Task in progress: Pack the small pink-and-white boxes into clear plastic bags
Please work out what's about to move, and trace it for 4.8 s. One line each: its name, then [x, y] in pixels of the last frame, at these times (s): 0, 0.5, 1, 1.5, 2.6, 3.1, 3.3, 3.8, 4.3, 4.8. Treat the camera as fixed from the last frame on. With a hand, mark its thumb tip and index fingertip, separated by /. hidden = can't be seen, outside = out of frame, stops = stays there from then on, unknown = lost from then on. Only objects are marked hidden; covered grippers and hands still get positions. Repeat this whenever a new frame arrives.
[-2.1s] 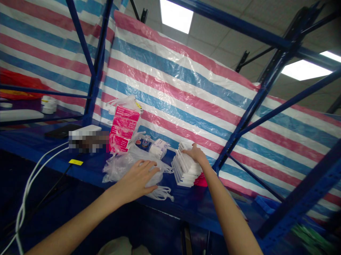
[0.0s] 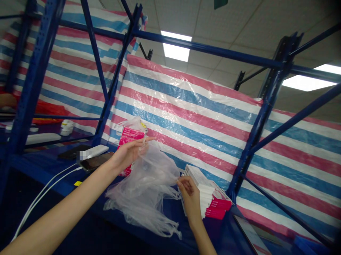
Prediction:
clear plastic bag: [153, 170] [154, 167] [154, 179] [145, 183] [150, 192] [143, 180] [143, 185] [134, 201] [132, 195] [143, 192]
left hand: [144, 144]/[152, 138] [141, 137]/[142, 131] [146, 183]/[147, 182] [142, 173]/[150, 154] [149, 197]/[150, 183] [113, 144]/[115, 145] [128, 156]/[119, 136] [153, 163]/[156, 164] [140, 162]/[142, 160] [141, 159]/[146, 157]
right hand: [178, 181]/[179, 182] [182, 177]/[183, 177] [182, 172]/[183, 170] [156, 192]/[165, 180] [162, 188]/[161, 195] [183, 185]/[187, 193] [179, 178]/[183, 184] [163, 185]/[164, 179] [168, 184]/[169, 187] [175, 172]/[171, 173]

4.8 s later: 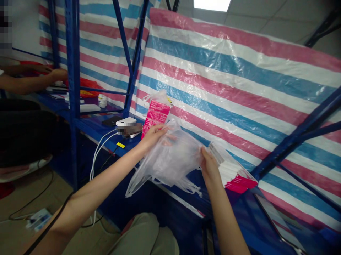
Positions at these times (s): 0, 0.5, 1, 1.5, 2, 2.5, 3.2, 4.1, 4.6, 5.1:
clear plastic bag: [172, 157] [166, 152] [169, 158] [174, 161] [169, 166] stops
left hand: [171, 130]/[174, 129] [145, 139]/[145, 138] [164, 168]/[151, 159] [176, 156]/[183, 146] [168, 153]/[168, 146] [162, 150]/[168, 146] [161, 147]/[171, 142] [163, 148]/[169, 149] stops
right hand: [202, 146]/[196, 147] [184, 150]/[182, 152] [182, 143]/[181, 144] [180, 140]/[179, 138] [170, 154]/[174, 146] [174, 155]/[175, 149] [174, 155]/[175, 150] [187, 138]/[190, 138] [187, 132]/[188, 133] [195, 123]/[194, 124]

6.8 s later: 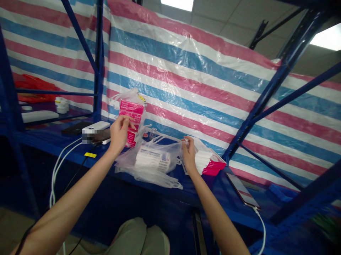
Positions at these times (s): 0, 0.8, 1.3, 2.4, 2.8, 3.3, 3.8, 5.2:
clear plastic bag: [156, 152] [153, 159] [153, 160] [149, 165] [155, 163] stops
small stack of white-and-blue boxes: [153, 159] [155, 157] [154, 157] [153, 157] [153, 155] [154, 151] [163, 136] [199, 142]
left hand: [133, 120]/[137, 123] [141, 158]/[140, 158] [135, 156]/[135, 155] [132, 159]/[139, 150] [150, 151]/[154, 138] [151, 156]/[151, 135] [151, 140]/[152, 127] [196, 132]/[196, 131]
right hand: [184, 142]/[184, 137] [171, 166]/[168, 168] [175, 162]/[170, 157] [170, 178]/[169, 159] [157, 165]/[160, 142] [157, 162]/[160, 139] [166, 143]/[174, 126] [197, 131]/[208, 127]

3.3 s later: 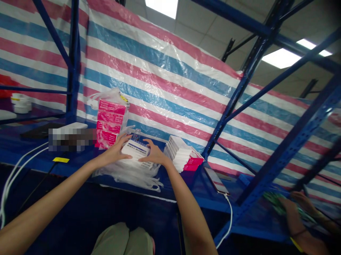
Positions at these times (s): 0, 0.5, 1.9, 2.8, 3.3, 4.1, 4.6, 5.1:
clear plastic bag: [136, 163] [136, 163] [136, 163] [142, 159] [150, 149] [147, 144] [136, 144] [130, 166]
small stack of white-and-blue boxes: [136, 151] [145, 136] [180, 140] [183, 139] stops
left hand: [133, 157]/[133, 136] [133, 141]/[134, 128] [177, 131]/[178, 131] [155, 147]/[152, 151] [148, 139]/[151, 138] [123, 110]/[126, 114] [123, 122]/[131, 119] [136, 184]/[128, 177]
right hand: [139, 162]/[143, 140] [147, 142]/[156, 126] [178, 131]/[188, 127] [183, 151]/[181, 148] [159, 154]/[160, 149] [178, 148]/[180, 152] [167, 140]/[170, 142] unknown

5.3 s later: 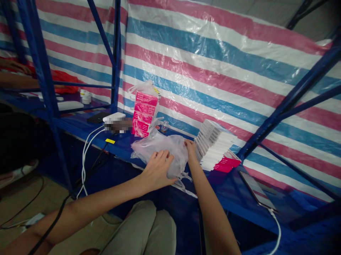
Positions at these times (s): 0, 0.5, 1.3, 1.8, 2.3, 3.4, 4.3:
clear plastic bag: [166, 151] [167, 146] [164, 142] [165, 145] [167, 146] [172, 140] [162, 141]
left hand: [177, 179]/[173, 160] [170, 138]/[171, 137] [154, 123]/[157, 128] [162, 127]/[165, 134] [159, 127]/[163, 135] [177, 120]/[174, 100] [149, 123]/[151, 124]
right hand: [186, 139]/[186, 141] [177, 144]/[181, 134] [185, 138]/[185, 138] [181, 136]/[179, 136] [185, 137]/[183, 137] [199, 112]/[196, 114] [176, 134]/[174, 138]

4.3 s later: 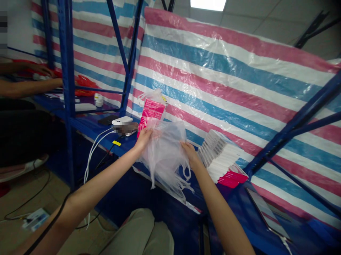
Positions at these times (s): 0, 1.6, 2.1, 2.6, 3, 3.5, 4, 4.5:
clear plastic bag: [166, 147] [171, 156] [171, 156] [171, 156] [167, 162] stops

